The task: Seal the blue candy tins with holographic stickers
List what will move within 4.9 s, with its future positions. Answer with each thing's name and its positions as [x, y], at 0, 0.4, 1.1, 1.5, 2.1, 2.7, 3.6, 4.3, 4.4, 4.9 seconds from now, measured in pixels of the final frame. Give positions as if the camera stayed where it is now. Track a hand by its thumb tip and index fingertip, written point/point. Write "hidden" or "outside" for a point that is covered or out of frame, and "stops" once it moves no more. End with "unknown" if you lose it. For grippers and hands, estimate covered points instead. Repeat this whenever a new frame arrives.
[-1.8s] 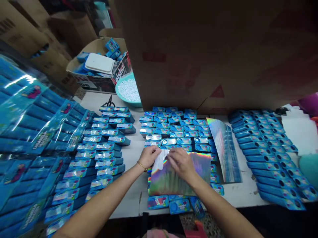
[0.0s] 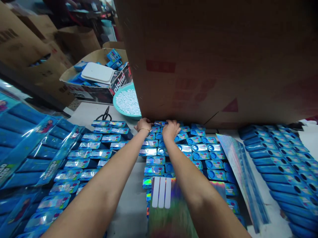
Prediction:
holographic sticker sheet: [176, 208] [176, 208] [240, 176] [246, 179] [246, 179] [246, 179] [246, 179] [234, 168] [232, 170] [284, 224]
holographic sticker strip: [158, 124] [160, 124] [164, 124] [164, 124] [164, 124] [164, 124] [145, 124] stops
blue candy tin: [158, 125] [158, 125] [158, 125] [158, 125] [158, 125] [158, 125] [145, 126] stops
long row of blue candy tins: [149, 184] [149, 184] [149, 184] [159, 196] [128, 210] [119, 202] [116, 202] [119, 218] stops
small group of blue candy tins: [150, 139] [150, 139] [150, 139] [150, 139] [150, 139] [149, 141] [127, 141] [132, 142] stops
left hand: [152, 124]/[150, 122] [152, 124]/[154, 125] outside/[149, 223] outside/[173, 217] outside/[134, 227] outside/[121, 218] outside/[121, 217] outside/[143, 213] outside/[161, 211] outside/[258, 189]
right hand: [168, 124]/[166, 122] [173, 128]/[168, 123] [269, 174]/[271, 174] [148, 195]/[150, 174] [107, 204]/[117, 177] [134, 144]/[146, 131] [127, 130]/[134, 125] [252, 168]/[264, 160] [250, 166]/[258, 157] [303, 197]/[291, 194]

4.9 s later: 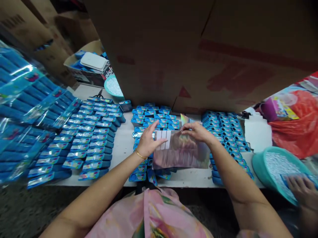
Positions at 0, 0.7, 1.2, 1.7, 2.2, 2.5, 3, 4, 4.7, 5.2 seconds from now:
holographic sticker sheet: [181, 151] [173, 156] [178, 166] [178, 166] [178, 166] [178, 166] [179, 165] [172, 164] [168, 165] [168, 165]
holographic sticker strip: hidden [168, 144] [155, 163] [138, 179] [142, 179] stops
holographic sticker strip: hidden hidden hidden hidden hidden hidden hidden [158, 160] [132, 170] [133, 172]
left hand: [165, 139]/[160, 126] [163, 143]/[162, 142] [144, 167]/[147, 157] [127, 179]/[127, 171] [130, 177]/[129, 172] [132, 179]/[132, 175] [142, 174]/[144, 162] [146, 158]/[152, 154] [123, 172]/[126, 166] [123, 167]/[127, 166]
right hand: [182, 132]/[181, 133] [172, 151]/[168, 150] [156, 164]/[157, 166] [137, 179]/[137, 182] [141, 177]/[140, 179] [143, 179]/[144, 176] [159, 171]/[155, 162] [161, 160]/[162, 161] [133, 174]/[137, 176] [133, 178]/[137, 179]

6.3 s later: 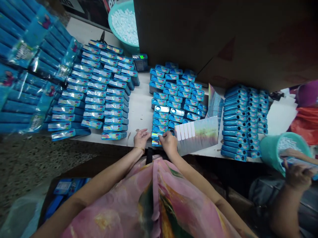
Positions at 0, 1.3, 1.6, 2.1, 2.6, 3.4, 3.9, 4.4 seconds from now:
holographic sticker sheet: [198, 136] [199, 129] [196, 129] [195, 125] [194, 125] [194, 125] [194, 125] [190, 124]
holographic sticker strip: hidden hidden [202, 120] [204, 116] [188, 119] [156, 128] [157, 129] [164, 128]
left hand: [151, 134]/[147, 130] [197, 118]/[192, 116] [193, 115]/[189, 114] [187, 112]/[183, 111] [176, 115]/[177, 112] [151, 127]/[148, 123] [149, 126]/[146, 121] [187, 109]/[186, 104]
right hand: [162, 135]/[163, 135] [206, 122]/[202, 118] [204, 118]/[201, 112] [207, 117]/[205, 118] [195, 119]/[195, 121] [163, 128]/[162, 130] [164, 132]/[162, 127] [202, 114]/[201, 109]

